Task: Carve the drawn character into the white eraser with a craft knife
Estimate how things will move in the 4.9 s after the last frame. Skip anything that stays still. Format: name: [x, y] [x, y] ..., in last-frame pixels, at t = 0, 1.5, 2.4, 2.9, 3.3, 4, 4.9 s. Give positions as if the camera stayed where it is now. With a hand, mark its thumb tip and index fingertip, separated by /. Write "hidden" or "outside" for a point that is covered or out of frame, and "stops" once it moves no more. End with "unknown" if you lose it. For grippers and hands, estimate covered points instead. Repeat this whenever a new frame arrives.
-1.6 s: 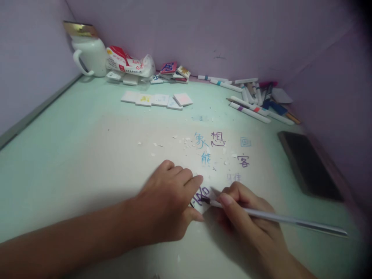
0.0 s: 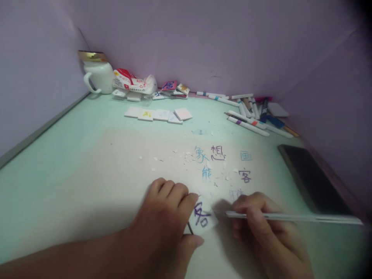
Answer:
white square eraser with purple character: [202, 216] [202, 211] [197, 202] [198, 205] [195, 205] [194, 206] [194, 208]
silver craft knife: [285, 217] [289, 246] [260, 245] [259, 212] [243, 221] stops
left hand: [194, 232]/[197, 211] [205, 232]/[198, 195] [188, 211]/[196, 194] [194, 215]/[204, 186] [192, 213]/[200, 191] [194, 215]/[201, 196] [194, 216]/[201, 197]
right hand: [247, 207]/[236, 216] [233, 220]/[224, 216] [240, 227]/[230, 205] [247, 203]/[243, 201] [230, 219]/[225, 219] [229, 216]/[222, 216] [222, 214]/[221, 217]

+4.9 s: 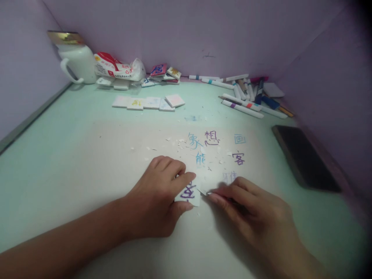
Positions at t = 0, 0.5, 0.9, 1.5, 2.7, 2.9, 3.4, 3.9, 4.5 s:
right hand: [215, 196]/[214, 199] [212, 195]/[212, 199] [221, 197]/[222, 201] [214, 196]/[213, 200] [216, 194]/[217, 200] [215, 193]/[220, 204] [216, 194]/[223, 204] [213, 201]/[219, 212] [215, 193]/[221, 204]

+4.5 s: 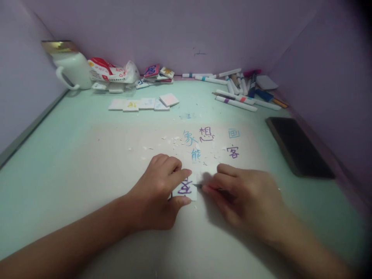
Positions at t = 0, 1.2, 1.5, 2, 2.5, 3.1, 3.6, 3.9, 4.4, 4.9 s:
silver craft knife: [229, 190] [229, 189] [229, 189] [234, 190] [229, 191] [239, 190] [235, 197] [232, 196] [231, 197] [235, 198]
left hand: [189, 194]/[190, 178] [197, 201]/[195, 178] [198, 201]/[196, 179] [191, 198]/[196, 181] [187, 196]/[198, 180] [182, 201]/[199, 166] [190, 200]/[190, 178] [191, 201]/[191, 179] [190, 201]/[191, 179] [197, 201]/[189, 170]
right hand: [210, 187]/[217, 196] [210, 185]/[216, 192] [211, 188]/[215, 194] [215, 188]/[222, 196] [212, 191]/[218, 198] [220, 186]/[222, 189] [222, 199]/[219, 199] [220, 195]/[216, 199] [220, 192]/[224, 207] [218, 197]/[223, 201]

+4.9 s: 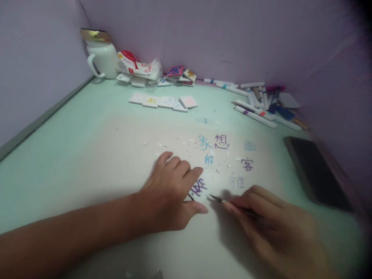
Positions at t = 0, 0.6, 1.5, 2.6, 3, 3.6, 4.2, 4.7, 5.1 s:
silver craft knife: [246, 211] [242, 205] [241, 207] [238, 211] [238, 214] [241, 212] [239, 211] [243, 211] [242, 204]
left hand: [205, 206]/[201, 173] [202, 201]/[199, 177] [201, 202]/[198, 178] [188, 202]/[194, 186] [188, 203]/[188, 194] [189, 204]/[188, 195] [189, 202]/[189, 193] [191, 200]/[191, 192] [193, 200]/[193, 190]
right hand: [229, 206]/[232, 212] [223, 198]/[225, 204] [223, 197]/[225, 208] [220, 198]/[223, 209] [220, 200]/[223, 211] [223, 199]/[226, 210] [224, 200]/[222, 211] [225, 198]/[223, 208] [221, 199]/[227, 210]

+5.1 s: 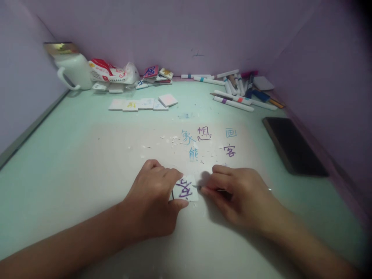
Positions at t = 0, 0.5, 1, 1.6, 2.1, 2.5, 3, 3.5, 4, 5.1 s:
white square eraser with purple character: [185, 189] [184, 189] [186, 189] [186, 190] [186, 190] [186, 190] [196, 181] [185, 175] [189, 177] [188, 183]
silver craft knife: [227, 190] [227, 191] [229, 193] [229, 194] [230, 195] [233, 200] [278, 182] [255, 183] [243, 185] [236, 191]
left hand: [182, 195]/[181, 185] [182, 195]/[183, 181] [183, 197]/[185, 180] [178, 198]/[185, 181] [179, 198]/[185, 180] [182, 198]/[186, 181] [189, 197]/[194, 196] [173, 186]/[195, 158] [187, 187]/[192, 163] [177, 192]/[197, 172]
right hand: [208, 189]/[214, 198] [209, 191]/[212, 198] [211, 193]/[215, 201] [209, 195]/[222, 202] [211, 198]/[223, 203] [213, 204]/[223, 208] [246, 173]/[253, 183] [231, 178]/[238, 188] [219, 183]/[224, 191] [222, 192]/[214, 189]

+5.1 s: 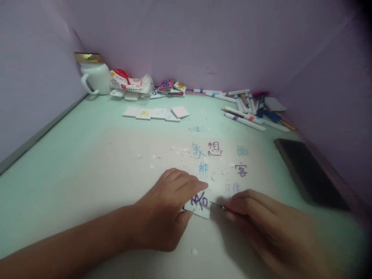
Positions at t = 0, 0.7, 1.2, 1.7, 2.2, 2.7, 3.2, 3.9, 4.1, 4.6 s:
silver craft knife: [251, 217] [301, 220] [284, 231] [273, 209] [267, 221] [271, 221] [278, 230] [281, 230] [279, 231] [283, 230]
left hand: [186, 209]/[209, 190] [190, 210]/[203, 191] [192, 209]/[204, 194] stops
right hand: [235, 215]/[225, 211] [299, 218]/[289, 202] [236, 226]/[225, 223] [229, 205]/[231, 219] [218, 212]/[214, 217] [222, 212]/[217, 217] [222, 217]/[218, 223] [224, 217]/[222, 229] [223, 216]/[218, 222] [225, 213]/[219, 220]

